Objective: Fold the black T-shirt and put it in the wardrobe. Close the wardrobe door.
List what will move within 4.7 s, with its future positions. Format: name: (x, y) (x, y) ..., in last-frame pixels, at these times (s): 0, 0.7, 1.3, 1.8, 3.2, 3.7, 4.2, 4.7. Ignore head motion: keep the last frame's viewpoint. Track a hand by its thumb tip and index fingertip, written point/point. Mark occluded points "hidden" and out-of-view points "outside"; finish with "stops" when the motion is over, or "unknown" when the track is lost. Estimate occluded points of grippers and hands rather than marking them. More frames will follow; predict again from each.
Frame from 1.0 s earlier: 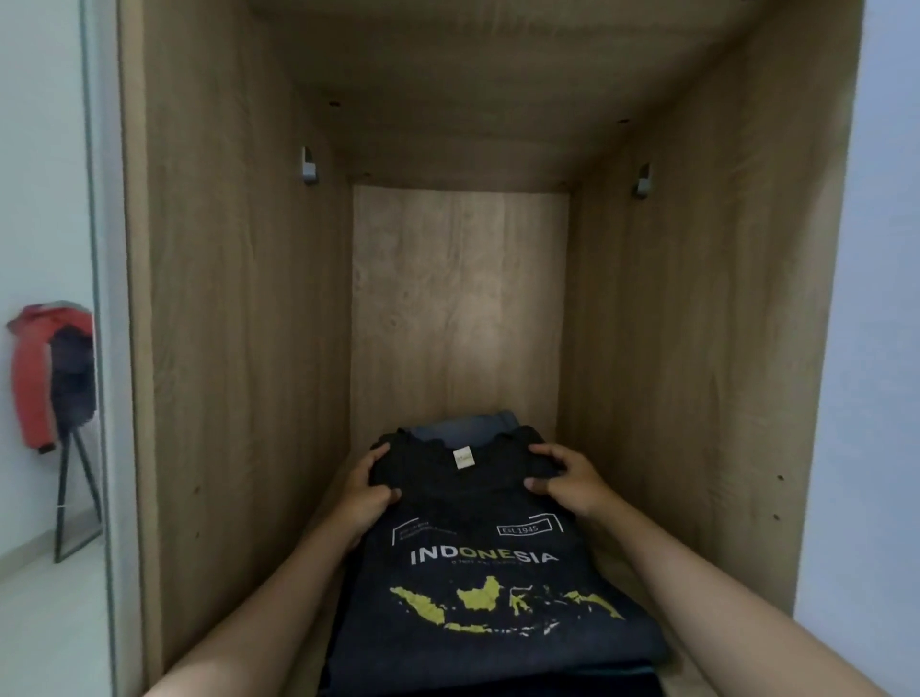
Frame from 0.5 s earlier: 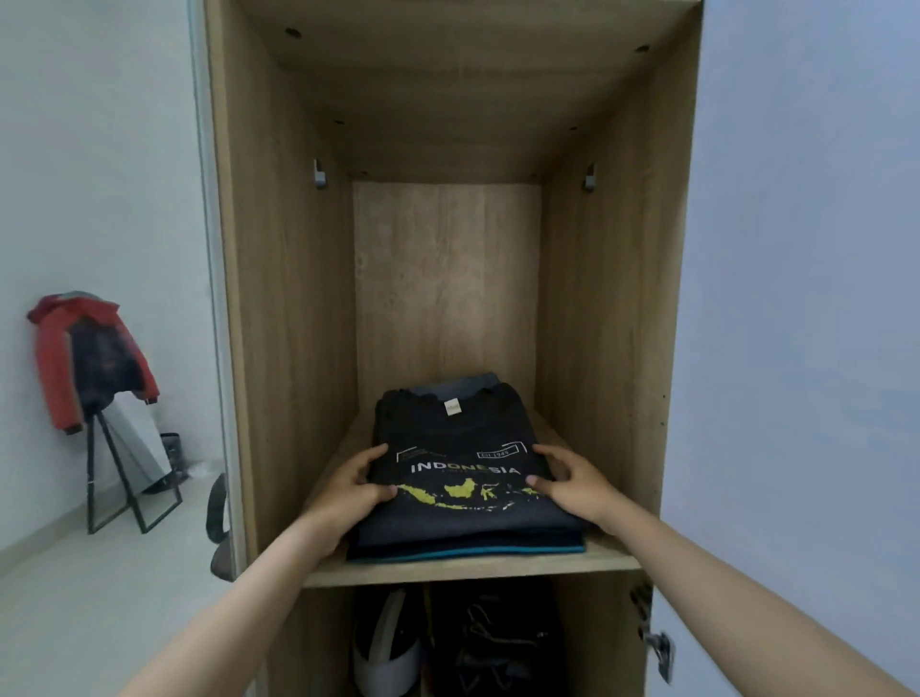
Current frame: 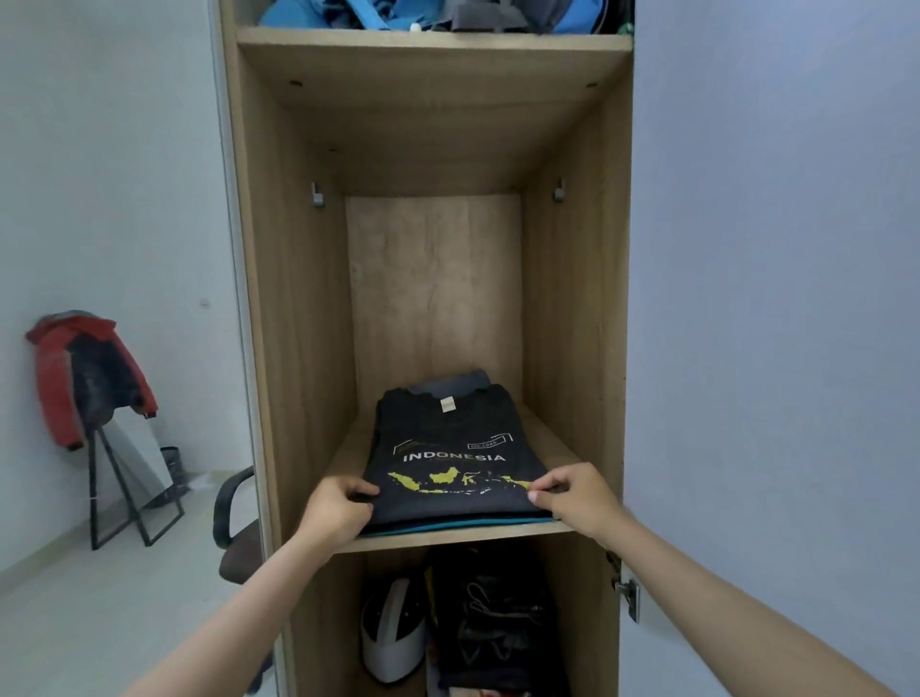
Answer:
white wardrobe door: (776, 345) (776, 345) (776, 345) (776, 345) outside (579, 532) (470, 413) (461, 400)
left hand: (367, 507)/(378, 489) (429, 485)/(425, 462) (388, 594)/(370, 538) outside unknown
right hand: (525, 492)/(523, 490) (474, 476)/(485, 457) (537, 553)/(546, 512) outside unknown

